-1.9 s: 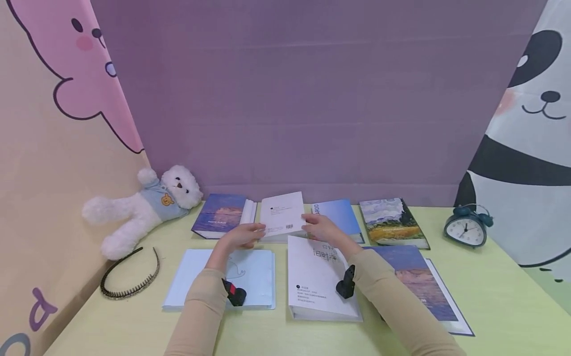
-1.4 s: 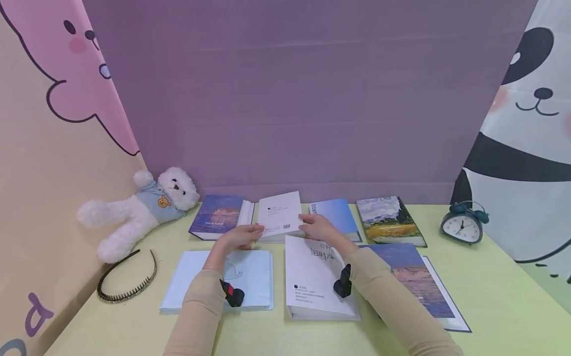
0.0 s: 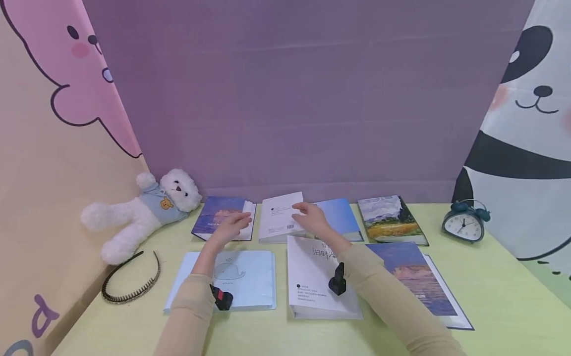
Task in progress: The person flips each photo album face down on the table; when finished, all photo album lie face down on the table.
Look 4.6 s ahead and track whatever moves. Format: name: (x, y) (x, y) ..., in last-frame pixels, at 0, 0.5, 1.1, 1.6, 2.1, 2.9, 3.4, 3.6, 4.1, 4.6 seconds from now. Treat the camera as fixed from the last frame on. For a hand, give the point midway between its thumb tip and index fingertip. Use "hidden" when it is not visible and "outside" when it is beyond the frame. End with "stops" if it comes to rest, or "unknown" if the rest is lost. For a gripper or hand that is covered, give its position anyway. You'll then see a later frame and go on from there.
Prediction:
small purple photo album: (222, 216) (222, 216) (222, 216) (222, 216) (222, 218) (218, 213) (216, 211) (214, 210) (217, 204) (218, 205)
left hand: (263, 214) (229, 211) (204, 221) (213, 229) (212, 228) (206, 220) (204, 218) (204, 216) (210, 205) (211, 207)
right hand: (303, 210) (274, 208) (245, 214) (240, 230) (242, 233) (240, 233) (228, 231) (225, 228) (224, 217) (227, 215)

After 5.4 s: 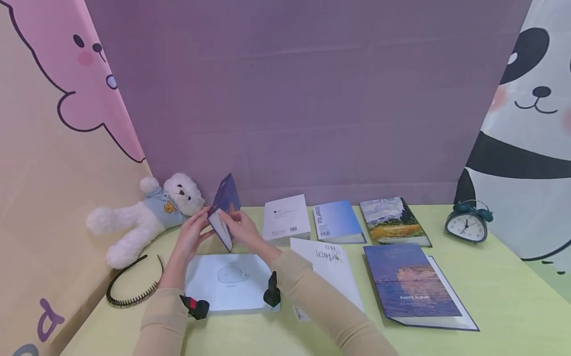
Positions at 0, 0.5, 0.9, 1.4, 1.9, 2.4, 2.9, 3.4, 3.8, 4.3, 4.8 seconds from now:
small purple photo album: (225, 208) (229, 209) (230, 210) (236, 218) (233, 220) (232, 220) (228, 222) stops
left hand: (222, 209) (229, 212) (232, 218) (238, 226) (235, 228) unknown
right hand: (238, 213) (245, 210) (249, 210) (261, 216) (258, 222) (260, 226) (252, 231) (251, 236) (252, 234) (253, 233) (260, 214)

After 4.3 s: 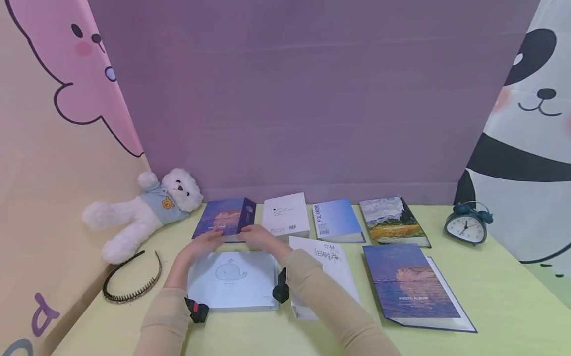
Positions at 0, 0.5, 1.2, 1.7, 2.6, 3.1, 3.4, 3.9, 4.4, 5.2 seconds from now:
large purple photo album: (412, 284) (412, 284) (412, 284) (412, 284) (412, 284) (412, 284) (412, 284) (406, 282) (405, 275) (392, 258)
left hand: (237, 232) (241, 220) (299, 222) (345, 242) (383, 273) (387, 281) (388, 282) (387, 280) (389, 277) (389, 253)
right hand: (252, 231) (259, 212) (319, 214) (359, 232) (402, 275) (412, 292) (409, 297) (410, 298) (407, 286) (408, 261)

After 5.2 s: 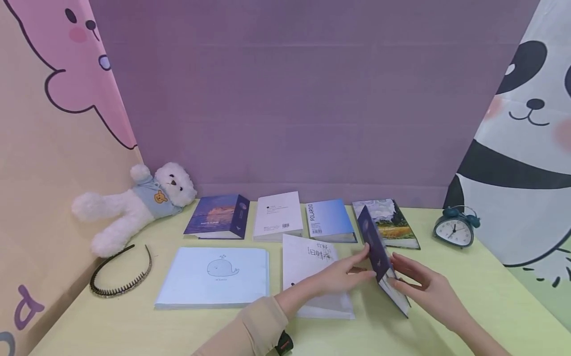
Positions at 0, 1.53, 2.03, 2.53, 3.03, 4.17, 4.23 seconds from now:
large purple photo album: (383, 259) (394, 261) (400, 273) (400, 279) stops
left hand: (380, 254) (388, 273) (386, 285) (388, 292) (389, 297) stops
right hand: (398, 262) (420, 254) (432, 258) (435, 271) unknown

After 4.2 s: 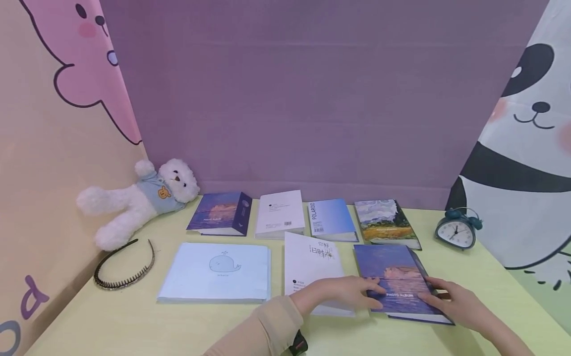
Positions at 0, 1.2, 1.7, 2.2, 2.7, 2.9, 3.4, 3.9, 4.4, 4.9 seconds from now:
large white photo album: (317, 274) (317, 274) (317, 274) (317, 274) (316, 274) (315, 273) (308, 267) (305, 266) (301, 262) (300, 259)
left hand: (393, 294) (335, 260) (310, 252) (298, 252) (303, 267) (304, 264) (295, 252) (294, 249) (293, 247) (294, 243)
right hand: (426, 281) (361, 258) (340, 272) (336, 279) (338, 277) (337, 276) (331, 271) (314, 265) (312, 251) (312, 241)

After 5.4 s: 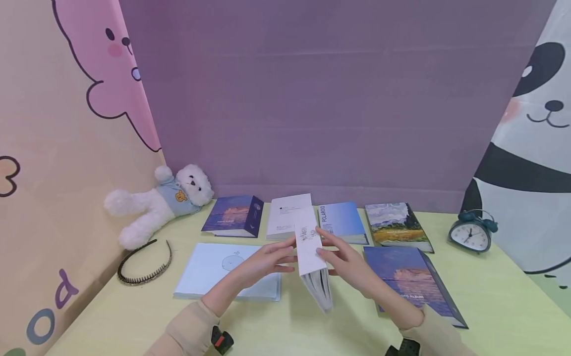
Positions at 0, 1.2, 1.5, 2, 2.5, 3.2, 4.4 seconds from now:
large white photo album: (312, 257) (336, 258) (338, 264) (335, 270) (329, 272) stops
left hand: (307, 240) (331, 256) (332, 262) (324, 266) (317, 266) unknown
right hand: (326, 237) (356, 239) (359, 242) (359, 248) (358, 261) (356, 268) (350, 252)

